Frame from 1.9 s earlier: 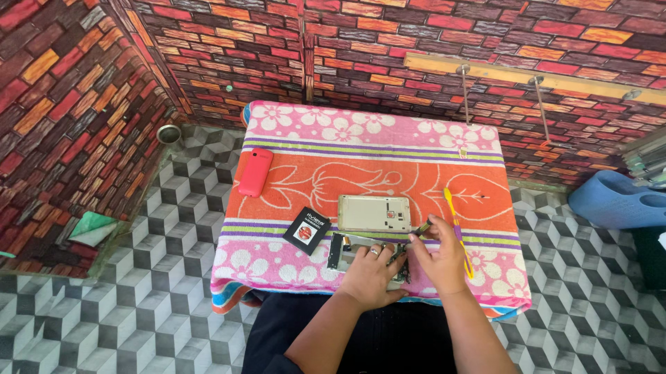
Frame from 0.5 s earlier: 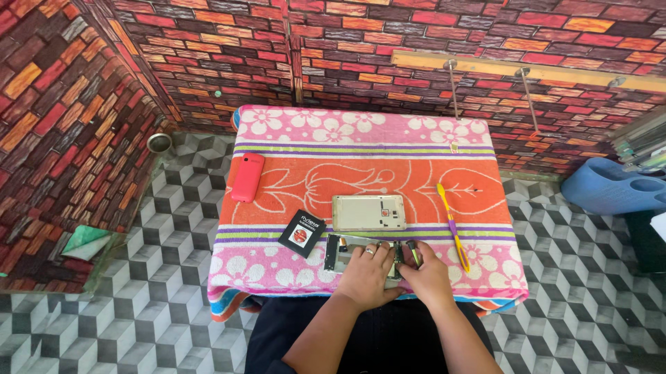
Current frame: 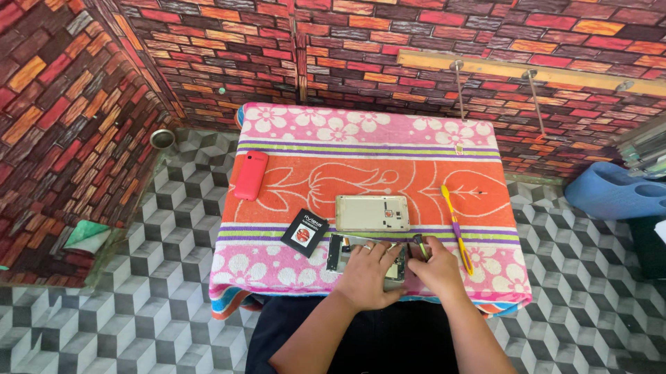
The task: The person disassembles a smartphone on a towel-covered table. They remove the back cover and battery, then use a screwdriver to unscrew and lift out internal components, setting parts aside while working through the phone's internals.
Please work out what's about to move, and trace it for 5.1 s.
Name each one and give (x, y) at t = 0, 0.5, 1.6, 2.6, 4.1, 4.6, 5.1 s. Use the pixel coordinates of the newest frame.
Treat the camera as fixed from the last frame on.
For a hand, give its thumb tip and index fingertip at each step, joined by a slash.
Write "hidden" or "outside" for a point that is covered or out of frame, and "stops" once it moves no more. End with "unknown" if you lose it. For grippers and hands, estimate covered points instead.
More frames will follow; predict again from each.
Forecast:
black and green screwdriver: (423, 249) (391, 227) (386, 231) (392, 234) stops
narrow black phone component strip: (402, 261) (379, 232) (367, 223) stops
left hand: (402, 291)/(395, 245) (380, 219)/(381, 220) (329, 216)/(330, 209) (358, 210)/(358, 217) (355, 220)/(354, 216) (356, 222)/(355, 218) (357, 216)/(359, 220)
right hand: (411, 262)/(419, 239) (391, 245)/(392, 215) (383, 233)/(386, 226) (394, 236)/(392, 230) stops

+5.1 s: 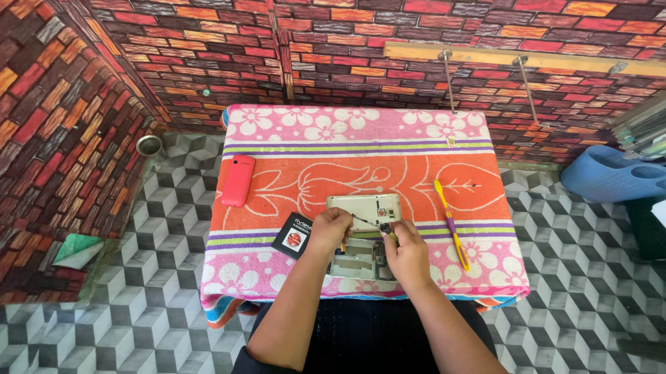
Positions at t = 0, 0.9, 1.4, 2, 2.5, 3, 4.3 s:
black and green screwdriver: (390, 234) (395, 235) (396, 235) (432, 228) (422, 229) (465, 243) (447, 259)
opened phone chassis with metal plate: (358, 259) (358, 259) (358, 259) (358, 259) (358, 259) (356, 256) (378, 252)
narrow black phone component strip: (366, 221) (371, 225) (374, 222) (407, 217) (407, 214) stops
left hand: (352, 214)/(354, 217) (354, 217)/(353, 222) (358, 217)/(356, 218) (349, 227)/(344, 227) (324, 231)/(326, 222) (333, 277)/(333, 234) (351, 280)/(342, 239)
right hand: (385, 233)/(390, 227) (388, 233)/(394, 228) (392, 234)/(397, 229) (421, 227)/(423, 222) (414, 231)/(417, 226) (451, 239)/(450, 226) (441, 264)/(464, 246)

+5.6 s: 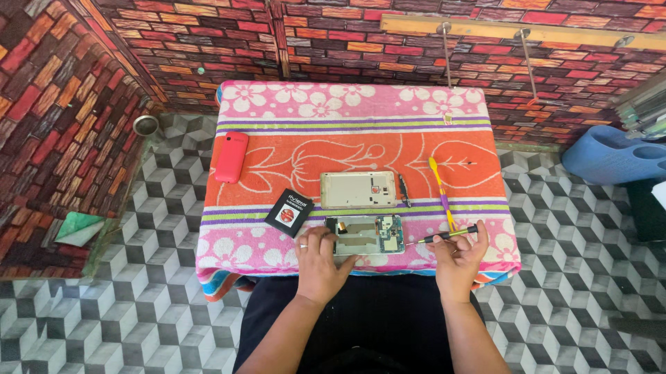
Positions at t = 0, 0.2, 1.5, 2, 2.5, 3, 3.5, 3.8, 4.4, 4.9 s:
black and green screwdriver: (446, 236) (447, 237) (440, 233) (437, 230) (438, 228) (432, 231) (417, 239) (401, 234) (407, 223) (466, 212)
green phone motherboard: (390, 234) (390, 234) (390, 234) (390, 234) (392, 233) (391, 235) (391, 235) (391, 234) (393, 232) (430, 217)
left hand: (356, 258)/(339, 236) (368, 265)/(360, 250) (378, 259)/(375, 225) (379, 259)/(374, 225) (379, 258)/(374, 224) (377, 263)/(369, 228) (351, 256)/(331, 215) stops
right hand: (438, 239)/(480, 222) (437, 241)/(480, 223) (432, 235)/(468, 216) (428, 230)/(464, 214) (429, 230)/(470, 210) (429, 245)/(427, 232) (402, 250)/(409, 242) (383, 248)/(407, 221) (402, 237)/(412, 214) (445, 223)/(454, 211)

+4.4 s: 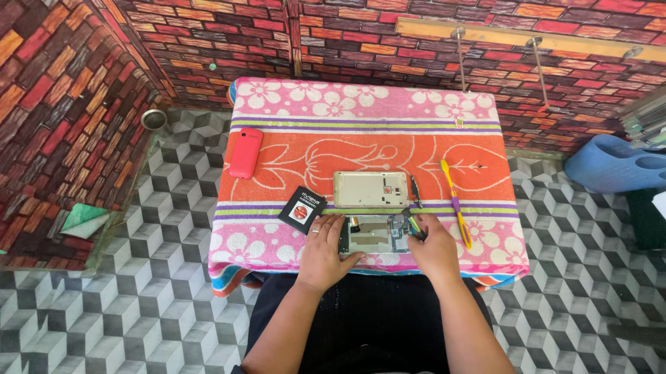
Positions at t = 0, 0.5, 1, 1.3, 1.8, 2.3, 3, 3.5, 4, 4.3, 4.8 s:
black and green screwdriver: (413, 224) (471, 216) (450, 223) (460, 217) (433, 234) (381, 236) (381, 238) (380, 240) (375, 242) stops
opened phone chassis with metal plate: (374, 234) (376, 234) (374, 234) (375, 234) (380, 230) (384, 228) (387, 228) stops
green phone motherboard: (402, 233) (440, 219) (432, 225) stops
left hand: (362, 254)/(341, 215) (361, 255)/(341, 217) (352, 257)/(339, 216) (347, 255)/(340, 213) (349, 257)/(346, 222) (355, 256)/(350, 225) stops
right hand: (407, 238)/(418, 216) (450, 226)/(459, 215) (443, 231)/(448, 225) (456, 230)/(455, 223) (426, 244)/(464, 217) (376, 244)/(395, 225) (376, 246)/(391, 229) (374, 248)/(388, 231) (370, 248)/(384, 233) (371, 247)/(388, 233) (368, 242)/(381, 230)

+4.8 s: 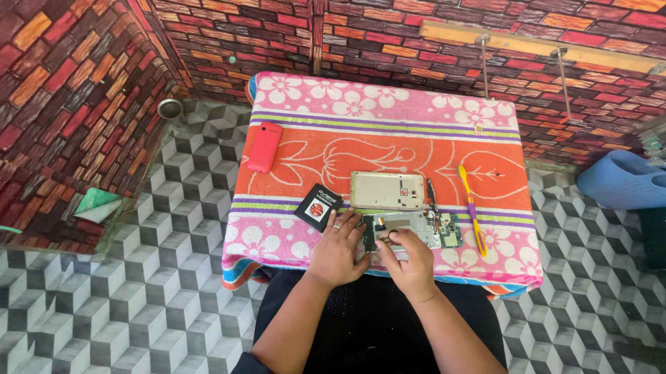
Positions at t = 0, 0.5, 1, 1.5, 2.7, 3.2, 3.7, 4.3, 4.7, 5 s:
black and green screwdriver: (385, 239) (388, 240) (391, 240) (390, 239) (389, 238) (389, 242) (393, 242) (393, 244) (398, 244) (406, 244)
left hand: (368, 259)/(364, 226) (370, 263)/(362, 225) (370, 261)/(363, 224) (370, 260)/(363, 223) (370, 261)/(364, 224) (370, 260)/(364, 223) (371, 260)/(365, 227) (365, 254)/(367, 243) (364, 252)/(365, 246) (370, 253)/(367, 250)
right hand: (378, 244)/(393, 232) (387, 246)/(404, 232) (383, 246)/(404, 234) (382, 244)/(402, 233) (385, 245)/(402, 230) (386, 250)/(405, 236) (390, 248)/(407, 236) (388, 250)/(407, 240) (395, 251)/(414, 239) (403, 250)/(426, 240)

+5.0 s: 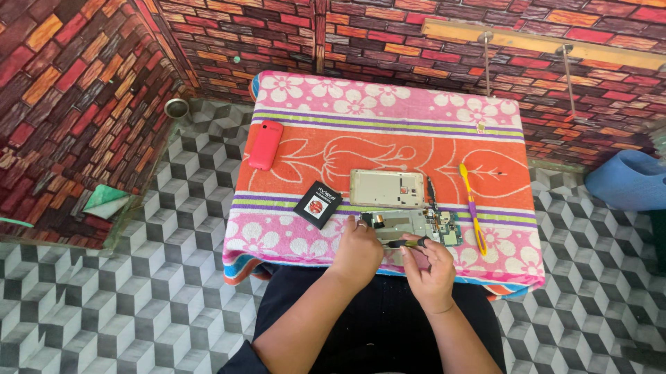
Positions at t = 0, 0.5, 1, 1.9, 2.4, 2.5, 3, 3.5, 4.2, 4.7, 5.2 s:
black and green screwdriver: (407, 243) (419, 241) (416, 244) (390, 231) (389, 230) (387, 231) (376, 226) (374, 222) (383, 222) (376, 224) (384, 224)
left hand: (371, 252)/(368, 248) (378, 252)/(375, 241) (371, 250)/(366, 240) (369, 256)/(363, 222) stops
right hand: (404, 249)/(427, 239) (415, 250)/(440, 240) (411, 252)/(437, 242) (386, 238)/(405, 224) (387, 238)/(404, 225) (385, 238)/(400, 226) (373, 234)/(384, 219) (371, 229)/(383, 213) (376, 229)/(392, 214) (371, 233)/(382, 218) (377, 229)/(393, 214)

